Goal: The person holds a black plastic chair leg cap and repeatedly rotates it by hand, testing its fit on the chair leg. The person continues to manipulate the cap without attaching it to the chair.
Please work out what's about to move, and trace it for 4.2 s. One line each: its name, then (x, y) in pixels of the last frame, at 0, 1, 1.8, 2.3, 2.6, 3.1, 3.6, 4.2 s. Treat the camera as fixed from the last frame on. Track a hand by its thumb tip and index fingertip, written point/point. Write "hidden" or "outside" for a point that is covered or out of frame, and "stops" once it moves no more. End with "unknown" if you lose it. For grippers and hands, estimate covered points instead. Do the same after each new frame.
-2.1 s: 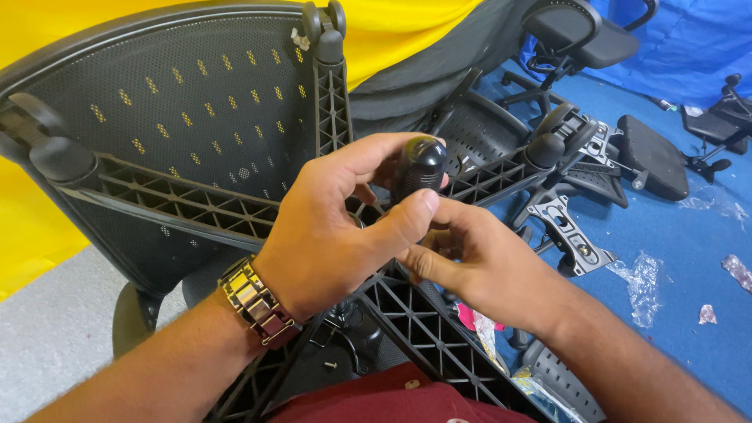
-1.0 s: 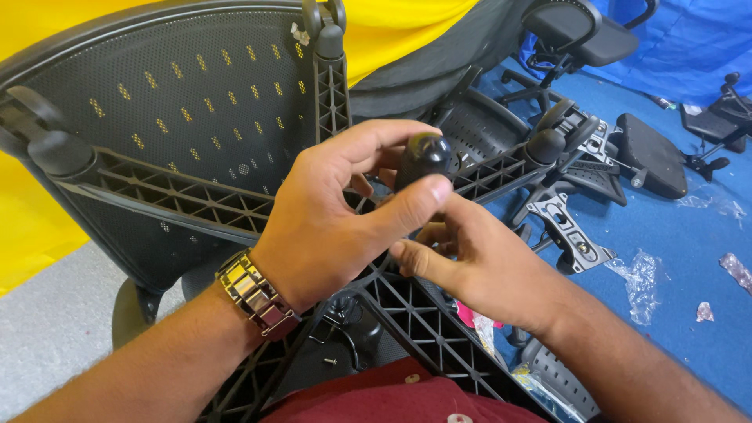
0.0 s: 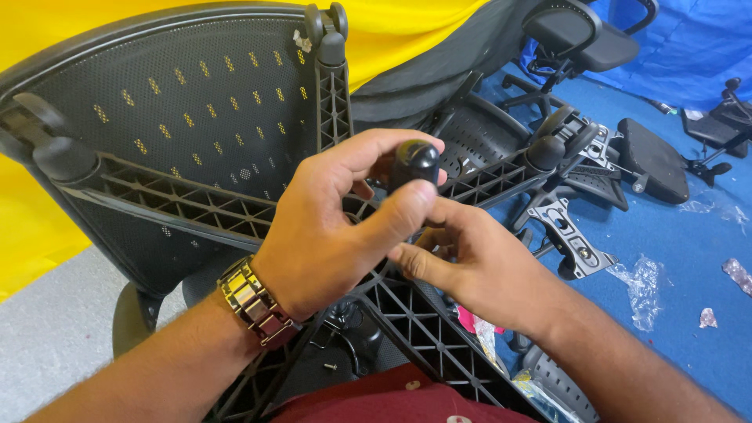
left hand: (424, 200)/(432, 153) (426, 200)/(429, 154) (434, 205)/(434, 147) (440, 212)/(437, 154) (442, 211)/(439, 146) (442, 208)/(440, 149) (444, 215)/(442, 156) (432, 205)/(434, 148)
right hand: (397, 262)/(401, 241) (387, 255)/(379, 207) (395, 259)/(390, 230) (396, 259)/(391, 233) (401, 258)/(389, 233) (399, 254)/(390, 227) (397, 252)/(389, 233) (396, 249)/(394, 238)

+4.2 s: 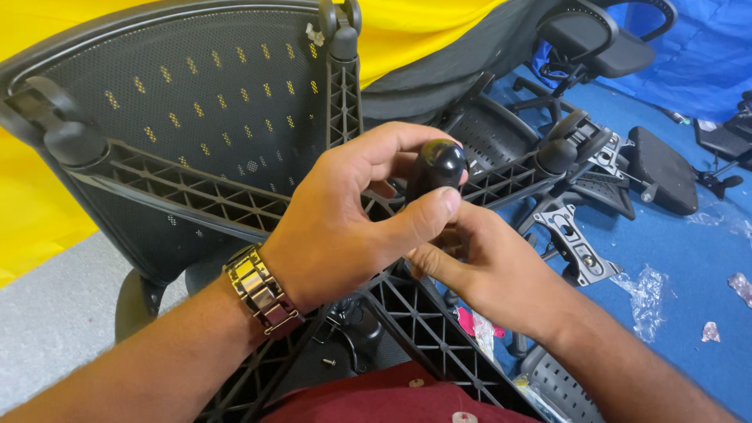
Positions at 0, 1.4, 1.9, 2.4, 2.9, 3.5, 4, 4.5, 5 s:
black-handled screwdriver: (435, 174) (436, 173) (439, 176) (439, 182) (442, 176) (431, 165) (428, 159) (442, 171) (443, 183)
left hand: (449, 206)/(452, 150) (447, 205)/(451, 157) (452, 212)/(455, 159) (455, 220)/(461, 161) (445, 215)/(453, 162) (436, 199)/(447, 142) (441, 192)/(445, 129) (454, 209)/(447, 132) (462, 222)/(457, 150)
right hand: (406, 250)/(403, 238) (412, 252)/(401, 217) (408, 257)/(397, 216) (409, 264)/(395, 226) (409, 257)/(398, 234) (406, 252)/(402, 228) (415, 249)/(402, 220) (411, 252)/(407, 219) (411, 253)/(401, 198)

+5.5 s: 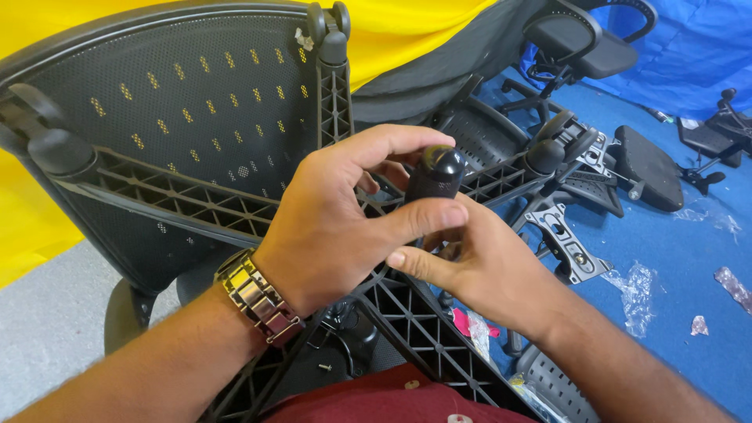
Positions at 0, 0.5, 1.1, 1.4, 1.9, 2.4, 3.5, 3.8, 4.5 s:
black-handled screwdriver: (434, 181) (440, 179) (440, 185) (436, 180) (432, 172) (419, 167) (426, 187) (425, 182) (418, 178)
left hand: (452, 217)/(446, 149) (454, 214)/(444, 145) (457, 226)/(456, 159) (452, 217)/(452, 151) (446, 212)/(450, 144) (427, 202)/(441, 146) (444, 223)/(451, 173) (445, 216)/(445, 164) (457, 207)/(453, 153)
right hand: (401, 262)/(408, 226) (394, 253)/(398, 224) (402, 256)/(394, 226) (402, 253)/(404, 234) (404, 259)/(405, 236) (404, 259)/(397, 240) (407, 266)/(405, 243) (404, 264)/(394, 242) (395, 256)/(392, 216)

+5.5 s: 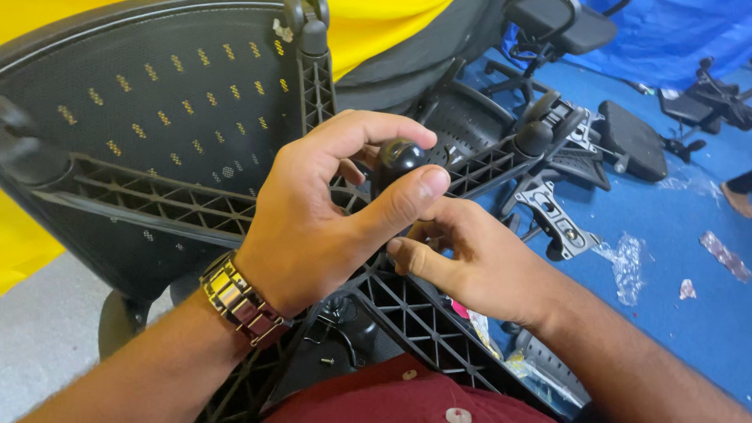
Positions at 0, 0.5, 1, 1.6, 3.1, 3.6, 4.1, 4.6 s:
black-handled screwdriver: (398, 165) (396, 169) (405, 168) (427, 170) (409, 160) (414, 156) stops
left hand: (439, 186)/(427, 143) (430, 186)/(419, 147) (427, 198)/(423, 151) (444, 216)/(427, 149) (446, 199)/(426, 150) (443, 197)/(422, 151) (446, 202)/(427, 163) (440, 201)/(423, 151)
right hand: (394, 254)/(387, 244) (394, 256)/(386, 244) (400, 248)/(391, 228) (413, 251)/(402, 231) (422, 237)/(414, 236) (425, 232)/(410, 234) (420, 234)/(408, 235) (416, 238)/(409, 240)

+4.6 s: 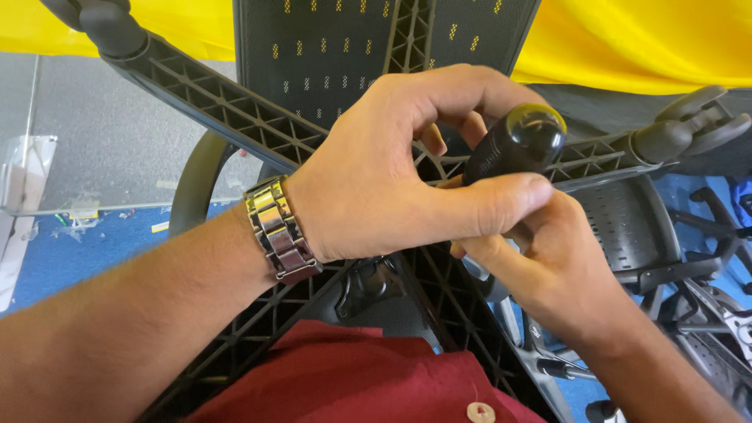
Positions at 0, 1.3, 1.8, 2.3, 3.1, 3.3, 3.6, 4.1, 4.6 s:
black-handled screwdriver: (511, 150) (502, 137) (508, 152) (523, 170) (517, 145) (526, 155) (522, 136) (512, 141) (518, 154)
left hand: (508, 202)/(518, 143) (515, 186)/(535, 124) (531, 199)/(541, 134) (550, 231)/(541, 152) (547, 200)/(546, 133) (555, 209)/(540, 136) (553, 174)/(552, 129) (538, 185)/(549, 135) (543, 200)/(539, 143)
right hand: (466, 232)/(459, 231) (461, 224)/(454, 211) (457, 232)/(456, 225) (480, 243)/(465, 206) (470, 223)/(457, 195) (460, 223)/(460, 204) (469, 219)/(470, 190) (473, 226)/(471, 206) (468, 236)/(476, 240)

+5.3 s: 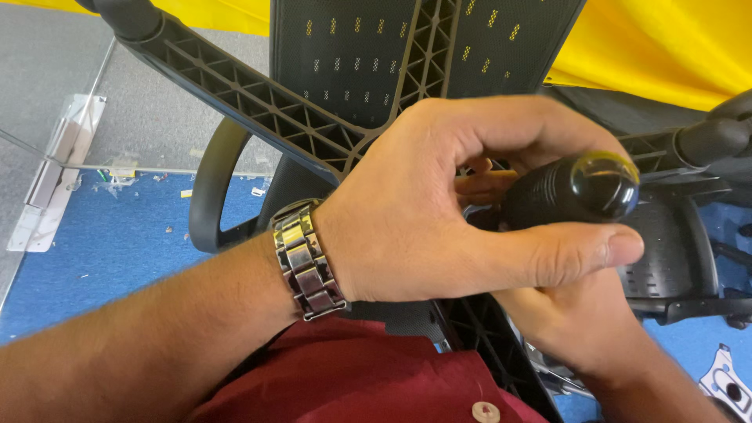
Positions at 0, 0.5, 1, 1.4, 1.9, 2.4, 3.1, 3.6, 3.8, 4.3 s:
black-handled screwdriver: (560, 195) (549, 189) (526, 174) (528, 178) (555, 185) (558, 191) (541, 175) (539, 171) (538, 179) (567, 185)
left hand: (584, 272)/(583, 200) (568, 248)/(608, 173) (573, 242)/(585, 162) (567, 257)/(580, 163) (581, 263)/(594, 175) (579, 266)/(589, 180) (572, 247)/(576, 155) (579, 239)/(584, 139) (584, 239)/(554, 170) (574, 251)/(568, 167)
right hand: (492, 258)/(492, 247) (491, 257)/(498, 260) (478, 251)/(488, 211) (488, 254)/(489, 219) (484, 258)/(498, 266) (491, 254)/(490, 248) (494, 256)/(488, 245) (490, 243)/(480, 221) (482, 247)/(476, 216) (495, 251)/(497, 244)

